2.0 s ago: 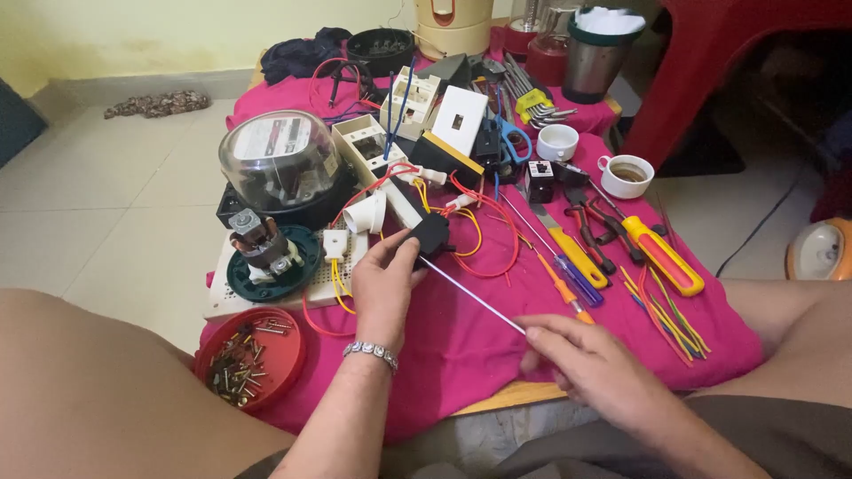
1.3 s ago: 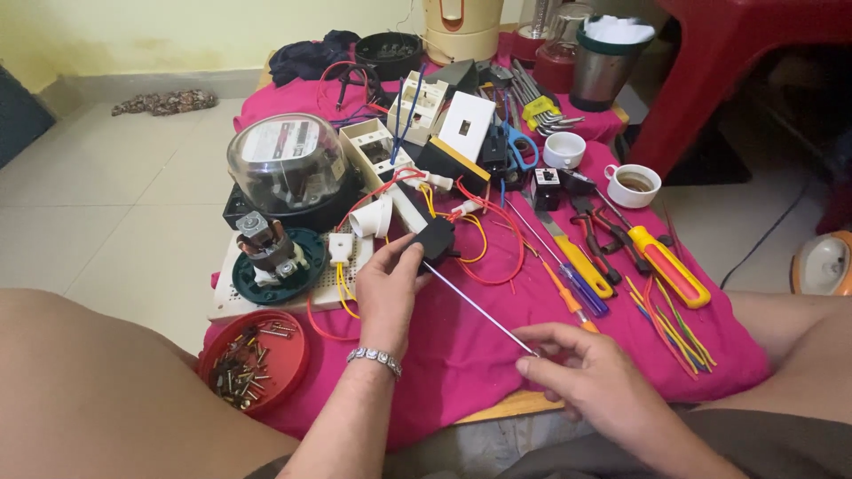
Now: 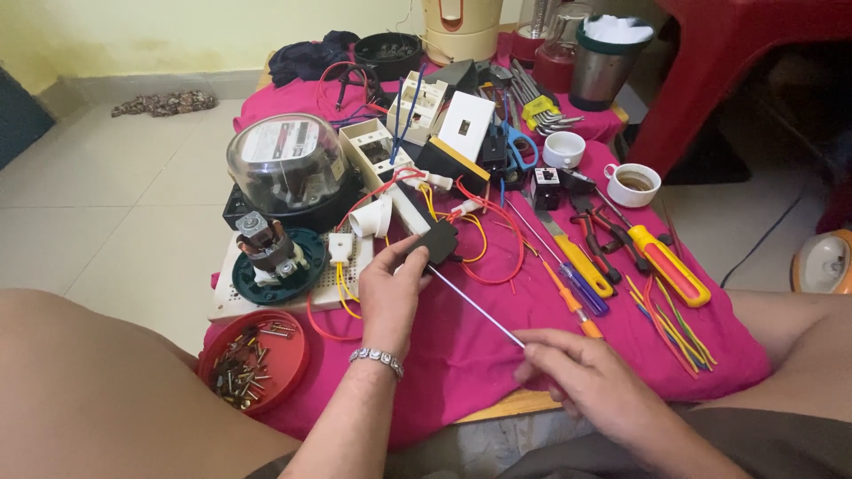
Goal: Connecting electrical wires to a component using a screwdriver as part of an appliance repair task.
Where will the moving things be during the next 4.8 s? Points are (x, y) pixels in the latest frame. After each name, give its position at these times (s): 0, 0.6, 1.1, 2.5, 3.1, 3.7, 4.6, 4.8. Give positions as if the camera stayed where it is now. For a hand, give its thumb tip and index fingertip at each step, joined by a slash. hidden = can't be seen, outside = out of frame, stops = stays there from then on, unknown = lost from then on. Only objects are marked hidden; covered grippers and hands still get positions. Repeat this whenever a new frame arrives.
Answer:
left hand: (420, 252)/(422, 241) (420, 253)/(422, 241) (420, 253)/(422, 240) (419, 247)/(418, 231) (416, 245)/(414, 230) stops
right hand: (537, 353)/(514, 343) (536, 355)/(512, 337) (537, 353)/(510, 332) (534, 353)/(510, 334) (525, 361)/(501, 329) (529, 358)/(511, 334) (524, 364)/(514, 330) (533, 351)/(509, 333)

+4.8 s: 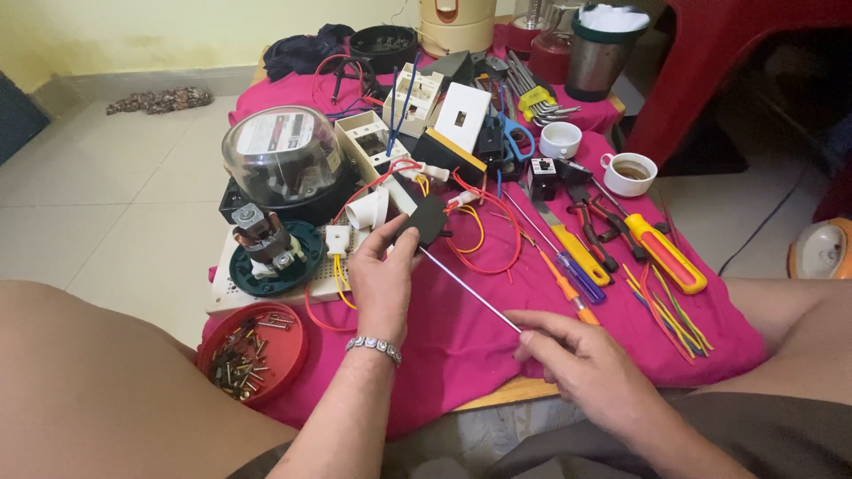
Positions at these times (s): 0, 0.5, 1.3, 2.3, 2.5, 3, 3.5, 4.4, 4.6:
left hand: (411, 234)/(408, 219) (396, 224)/(399, 213) (378, 230)/(397, 226) (408, 231)/(417, 217) (409, 233)/(418, 220) (406, 233)/(413, 219) (408, 237)/(411, 224) (395, 230)/(400, 218) (393, 232)/(398, 221)
right hand: (532, 341)/(508, 322) (525, 347)/(513, 314) (519, 347)/(505, 325) (521, 345)/(502, 326) (520, 349)/(504, 328) (516, 352)/(503, 324) (518, 350)/(500, 316) (509, 350)/(491, 319) (515, 349)/(492, 307)

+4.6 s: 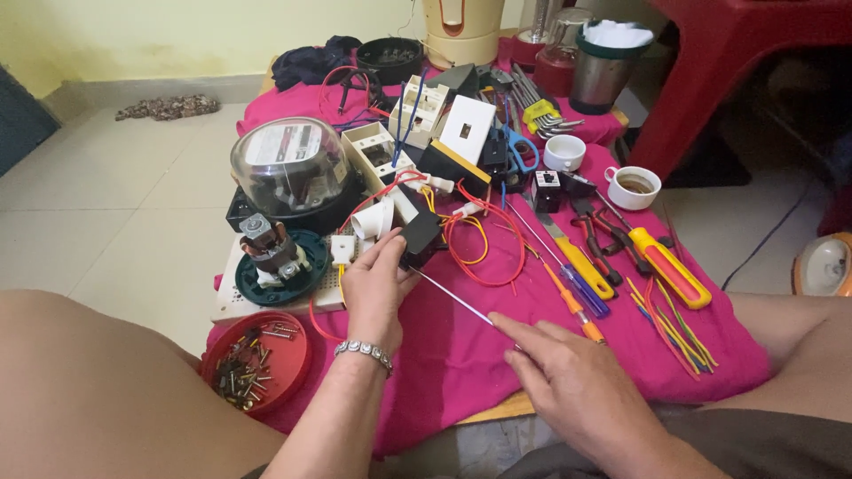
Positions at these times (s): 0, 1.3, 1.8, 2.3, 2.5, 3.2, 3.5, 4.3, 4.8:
right hand: (516, 361)/(494, 318) (511, 361)/(496, 325) (513, 362)/(507, 325) (511, 352)/(508, 325) (514, 364)/(503, 327) (517, 357)/(511, 318) (519, 356)/(509, 323) stops

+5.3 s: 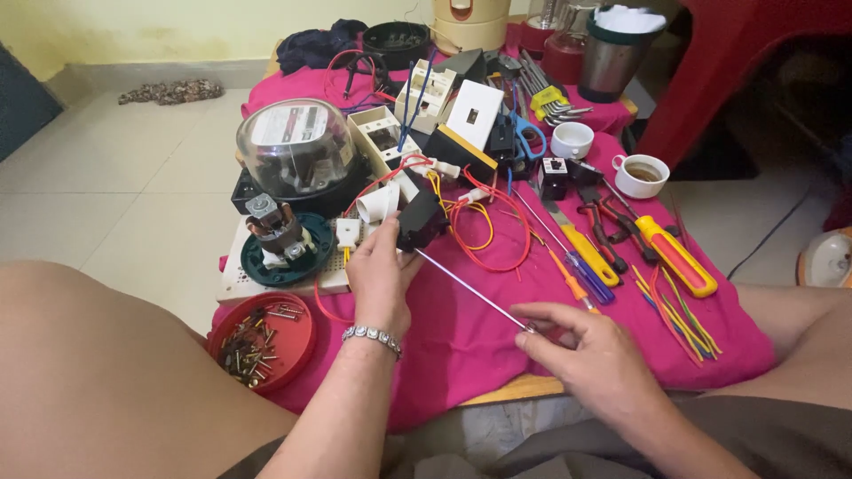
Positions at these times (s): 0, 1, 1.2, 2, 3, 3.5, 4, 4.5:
black switch component: (421, 220) (417, 223) (409, 220) (444, 227) (452, 242) stops
long screwdriver with red handle: (499, 309) (498, 302) (497, 293) (533, 254) stops
bunch of short coloured wires: (676, 313) (676, 313) (676, 313) (676, 313) (676, 313) (664, 311) (659, 314) (689, 301)
left hand: (389, 222)/(402, 215) (385, 227)/(399, 215) (378, 224)/(391, 217) (421, 234)/(431, 243) (425, 251)/(444, 251) stops
right hand: (524, 344)/(515, 317) (530, 342)/(519, 315) (534, 338)/(522, 311) (539, 289)/(543, 265) (652, 321)/(689, 318) (664, 301)/(672, 300) (644, 315)/(667, 326) (674, 296)/(679, 316)

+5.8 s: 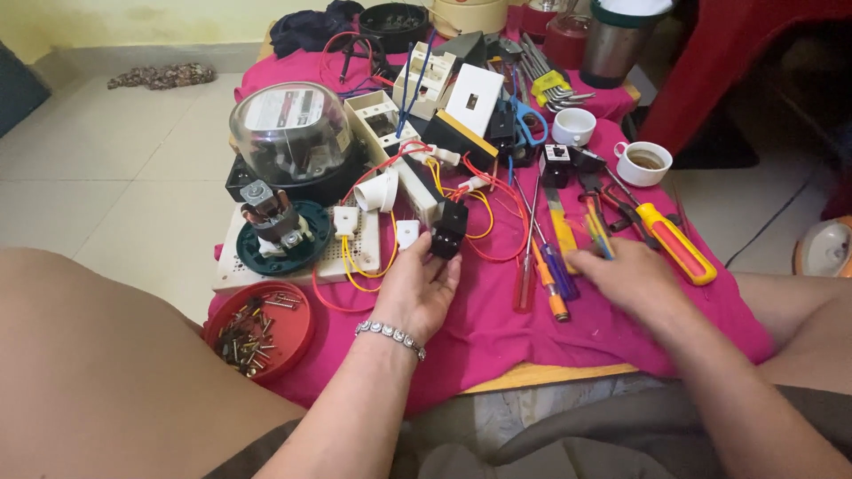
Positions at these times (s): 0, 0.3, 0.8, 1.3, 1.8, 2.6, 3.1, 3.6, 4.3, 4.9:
black switch component: (450, 229) (450, 229) (450, 229) (451, 230) (450, 231) (453, 232) (451, 231) (451, 232) (445, 203) (435, 207)
bunch of short coloured wires: (602, 246) (629, 237) (605, 250) stops
short yellow wire: hidden hidden hidden hidden hidden hidden hidden hidden (542, 218) (495, 275)
short yellow wire: hidden hidden hidden hidden hidden hidden hidden hidden (560, 219) (534, 260)
left hand: (423, 230)/(435, 243) (425, 238)/(438, 236) (424, 237)/(441, 238) (425, 238)/(441, 239) (425, 239)/(440, 240) (427, 240)/(443, 240) (426, 239)/(441, 239) (426, 239)/(441, 241) (425, 215)/(439, 225) (418, 215)/(435, 221)
right hand: (569, 261)/(587, 270) (619, 249)/(629, 275) (628, 258)/(621, 251) (617, 265)/(623, 267) (638, 255)/(635, 259) (605, 257)/(600, 252) (605, 256)/(611, 255) (596, 258)/(607, 262) (555, 246)/(556, 241) (503, 288)/(524, 282)

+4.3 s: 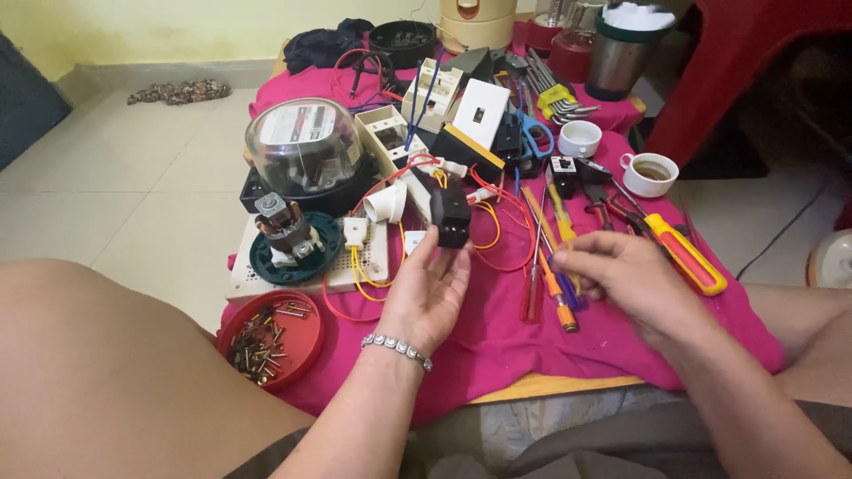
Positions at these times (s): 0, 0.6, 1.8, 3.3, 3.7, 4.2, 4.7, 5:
long screwdriver with red handle: (537, 255) (537, 255) (537, 255) (537, 255) (537, 255) (537, 255) (551, 262) (583, 251)
short yellow wire: (546, 232) (499, 288) (494, 288) (489, 299) (455, 304) (449, 305) (446, 308) (449, 313)
short yellow wire: (564, 233) (538, 274) (534, 273) (532, 285) (623, 270) hidden hidden hidden
left hand: (430, 228)/(444, 237) (423, 228)/(440, 234) (442, 235)/(433, 217) (443, 234)/(451, 227) (426, 234)/(439, 236) (429, 233)/(432, 230) stops
right hand: (559, 259)/(561, 254) (507, 301)/(528, 295) (495, 297)/(521, 291) (501, 300)/(516, 300) (607, 284)/(624, 289) (537, 285)/(546, 284) (548, 271)/(544, 268) (548, 276)/(571, 253)

